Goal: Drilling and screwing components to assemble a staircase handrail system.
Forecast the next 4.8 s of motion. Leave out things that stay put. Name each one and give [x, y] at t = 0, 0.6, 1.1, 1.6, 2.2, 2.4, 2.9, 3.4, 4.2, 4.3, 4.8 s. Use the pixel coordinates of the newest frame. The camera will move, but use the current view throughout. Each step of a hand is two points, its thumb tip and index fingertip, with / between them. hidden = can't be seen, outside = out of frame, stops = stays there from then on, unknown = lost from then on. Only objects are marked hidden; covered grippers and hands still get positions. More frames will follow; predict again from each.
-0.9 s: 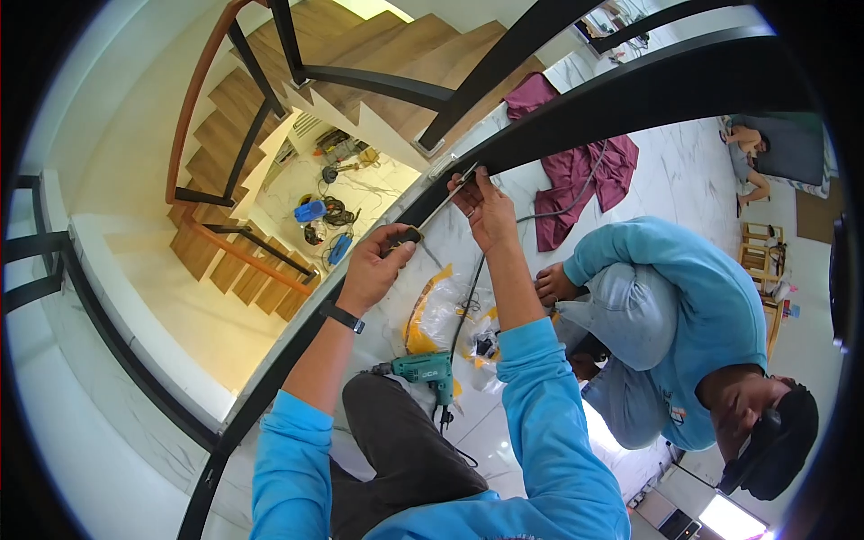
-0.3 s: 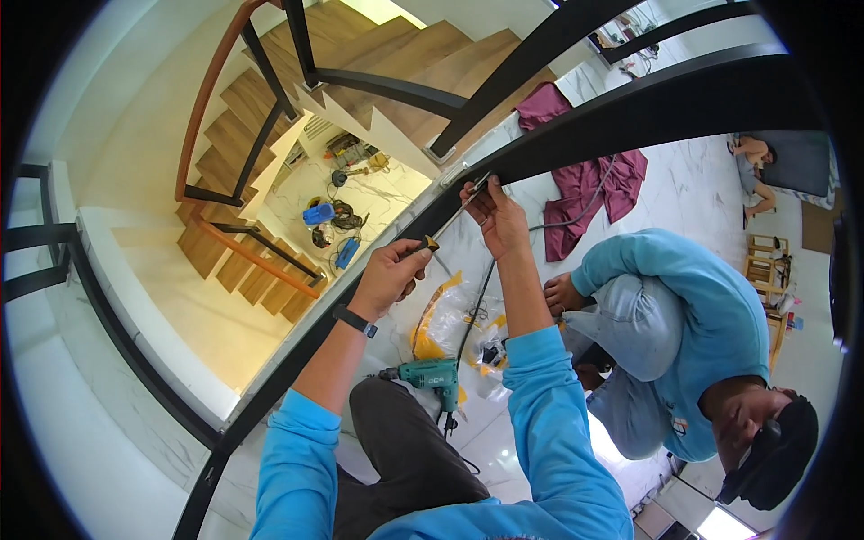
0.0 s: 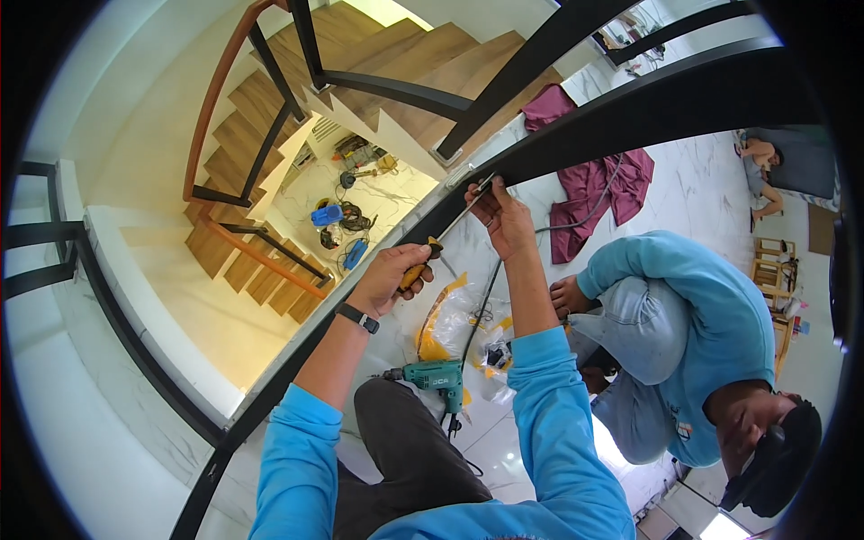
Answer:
long screwdriver with yellow and black handle: [443, 235] [442, 235] [442, 229] [443, 226] [446, 227] [444, 229] [388, 290] [319, 452] [241, 487] [281, 478] [261, 506]
left hand: [427, 248]/[437, 257] [426, 243]/[430, 255] [432, 250]/[420, 242] [437, 245]/[426, 242] [443, 246]/[428, 246] [444, 246]/[429, 242] [394, 307]/[380, 300] [326, 468]/[313, 462] [262, 495]/[251, 487] [292, 481]/[283, 480] [274, 506]/[274, 512]
right hand: [499, 179]/[483, 185] [498, 178]/[481, 184] [498, 178]/[481, 184] [498, 178]/[481, 183] [500, 178]/[481, 183] [500, 178]/[482, 182] [492, 172]/[478, 179] [489, 150]/[478, 149] [440, 418]/[452, 398] [478, 391]/[492, 382] [503, 337]/[504, 329]

